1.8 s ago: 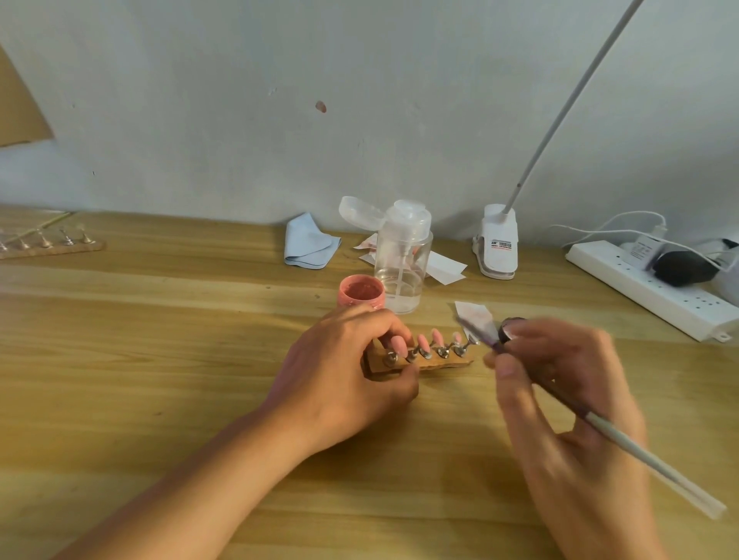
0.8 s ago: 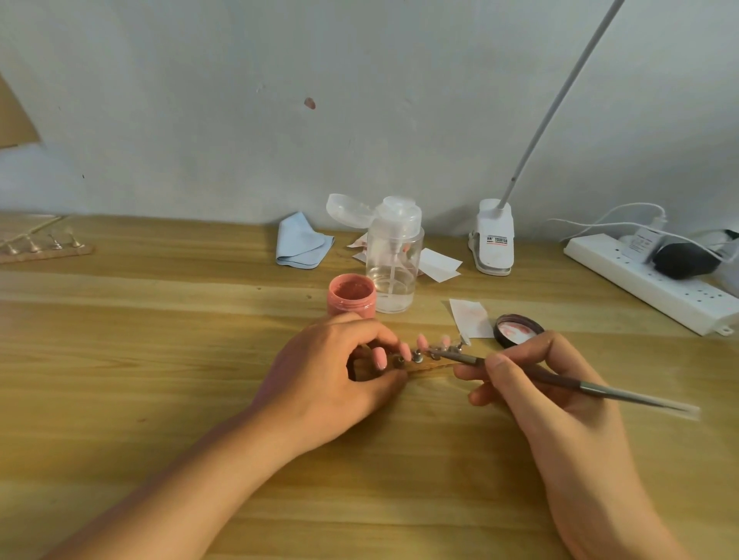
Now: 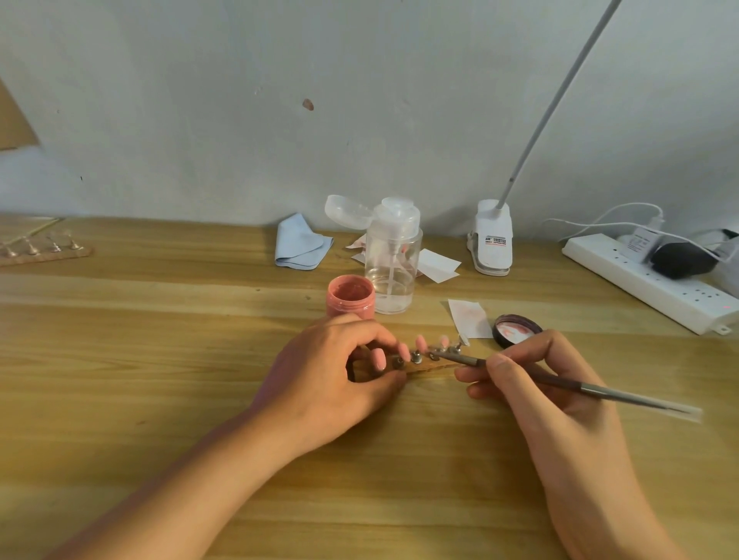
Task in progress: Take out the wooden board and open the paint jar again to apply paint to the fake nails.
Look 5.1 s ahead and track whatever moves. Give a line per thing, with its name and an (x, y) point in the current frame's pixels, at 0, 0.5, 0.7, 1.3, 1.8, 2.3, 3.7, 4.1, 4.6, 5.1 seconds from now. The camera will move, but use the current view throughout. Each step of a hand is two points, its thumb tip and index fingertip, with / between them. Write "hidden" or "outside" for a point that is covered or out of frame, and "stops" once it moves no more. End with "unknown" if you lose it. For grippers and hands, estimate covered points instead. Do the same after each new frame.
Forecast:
thin nail brush with brown and clear handle: (566, 383) (547, 368) (457, 271) (489, 262) (580, 444) (565, 445) (562, 449) (602, 411) (563, 396) (559, 401)
left hand: (406, 377)/(406, 364) (404, 379)/(402, 359) (397, 382)/(394, 368) (396, 371)/(396, 347) (409, 368)/(410, 346) (410, 370)/(414, 346) (410, 369)/(414, 347) (408, 379)/(410, 351) (406, 378)/(407, 366) (409, 376)/(412, 361)
right hand: (490, 355)/(501, 375) (479, 337)/(465, 331) (406, 269)/(413, 279) (449, 250)/(439, 248) (482, 380)/(498, 383) (475, 387)/(488, 382) (482, 394)/(490, 382) (507, 342)/(521, 340) (493, 354)/(512, 379) (489, 357)/(507, 383)

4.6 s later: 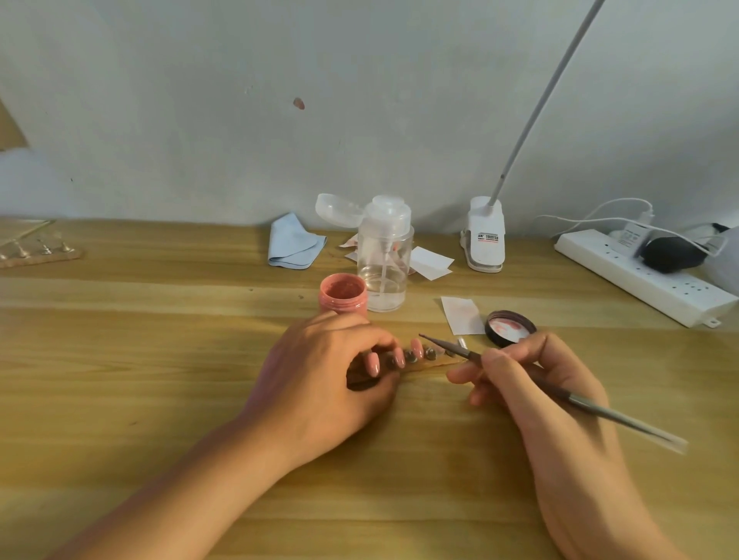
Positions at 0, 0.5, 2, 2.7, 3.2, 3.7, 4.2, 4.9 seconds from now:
thin nail brush with brown and clear handle: (552, 390) (547, 395) (561, 395) (585, 399) (557, 435) (454, 272) (384, 267) (562, 425)
wooden board with mounted fake nails: (406, 363) (408, 361) (410, 353) (408, 352) (415, 343) (404, 352) (399, 364) (404, 356)
left hand: (398, 375)/(399, 363) (401, 373)/(403, 358) (403, 371)/(403, 355) (404, 369)/(400, 359) (402, 365)/(408, 347) (390, 368)/(389, 359) (389, 377)/(383, 366) (405, 373)/(398, 353)
right hand: (483, 349)/(502, 374) (478, 353)/(496, 378) (490, 351)/(501, 370) (497, 342)/(517, 363) (493, 392)/(507, 372) (413, 267)/(426, 268) (364, 257)/(374, 270) (481, 369)/(497, 381)

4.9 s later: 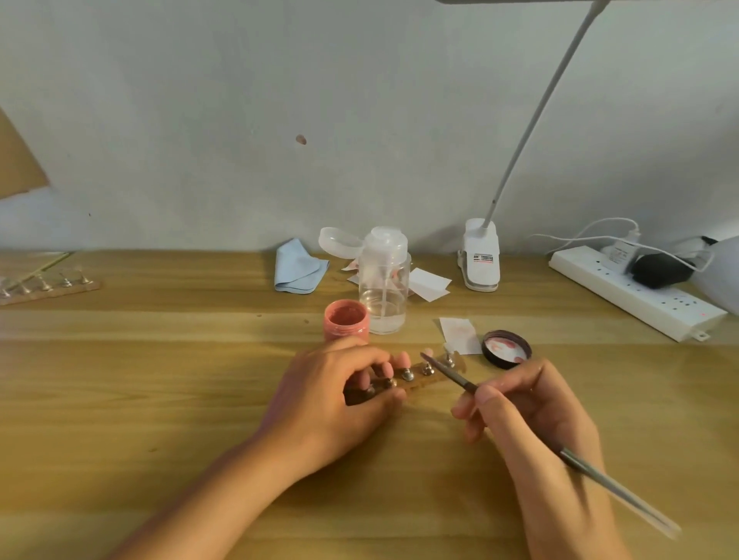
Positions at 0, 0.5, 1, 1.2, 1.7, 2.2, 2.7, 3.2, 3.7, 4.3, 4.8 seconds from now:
thin nail brush with brown and clear handle: (551, 445) (527, 449) (527, 451) (531, 454) (534, 459) (515, 451) (524, 468) (467, 383) (379, 295) (394, 300) (548, 435)
left hand: (406, 396)/(399, 375) (407, 394)/(412, 366) (409, 395)/(412, 368) (408, 395)/(412, 370) (409, 395)/(413, 368) (397, 393)/(392, 380) (396, 387)/(403, 371) (395, 395)/(395, 378) (396, 388)/(389, 373) (398, 392)/(390, 380) (394, 389)/(395, 372)
right hand: (476, 391)/(490, 404) (461, 385)/(469, 403) (456, 400)/(460, 404) (458, 406)/(464, 404) (455, 408)/(465, 408) (442, 404)/(452, 388) (460, 423)/(480, 418) (428, 367)/(418, 349) (355, 301)/(360, 305) (372, 291)/(373, 299) (460, 387)/(474, 389)

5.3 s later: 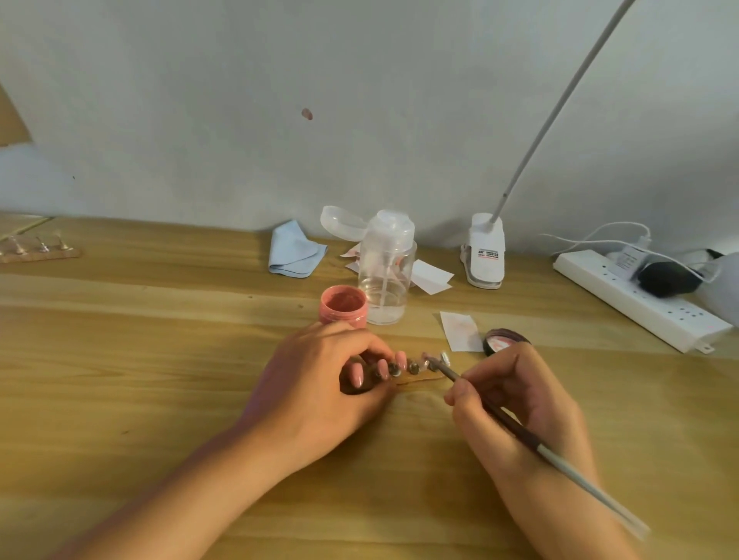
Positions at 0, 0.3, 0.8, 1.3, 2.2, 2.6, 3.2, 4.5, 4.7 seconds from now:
thin nail brush with brown and clear handle: (535, 445) (547, 447) (549, 469) (551, 472) (550, 477) (550, 479) (559, 476) (584, 447) (561, 448)
left hand: (397, 385)/(401, 366) (398, 386)/(404, 367) (394, 379)/(398, 366) (398, 379)/(401, 363) (398, 379)/(403, 365) (398, 383)/(403, 366) (398, 382)/(404, 368) (399, 385)/(402, 367) (401, 381)/(405, 348)
right hand: (449, 395)/(464, 385) (460, 392)/(471, 384) (459, 404)/(473, 390) (458, 408)/(474, 394) (456, 412)/(470, 403) (456, 415)/(473, 406) (462, 413)/(478, 407) (476, 358)/(496, 361) (493, 393)/(488, 369)

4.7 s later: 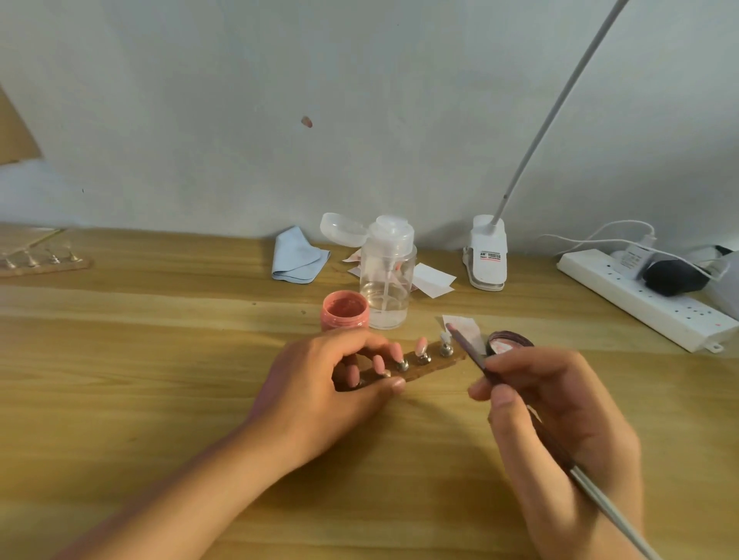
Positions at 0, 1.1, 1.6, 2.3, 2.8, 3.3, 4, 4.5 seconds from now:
thin nail brush with brown and clear handle: (559, 453) (525, 465) (524, 479) (530, 459) (534, 446) (392, 275) (558, 421) (557, 449)
wooden board with mounted fake nails: (403, 368) (406, 366) (406, 367) (401, 371) (398, 374) (389, 378) (394, 373) (400, 372)
left hand: (401, 386)/(405, 353) (409, 390)/(407, 370) (401, 391)/(408, 369) unknown
right hand: (491, 397)/(485, 374) (465, 409)/(470, 397) (480, 436)/(480, 430) unknown

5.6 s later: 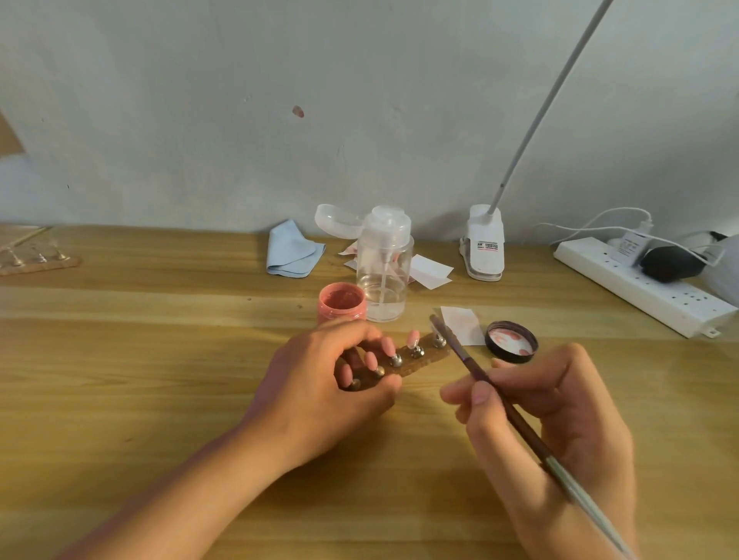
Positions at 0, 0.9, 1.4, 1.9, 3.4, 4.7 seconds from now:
thin nail brush with brown and clear handle: (542, 450) (543, 455) (544, 458) hidden (518, 472) (442, 281)

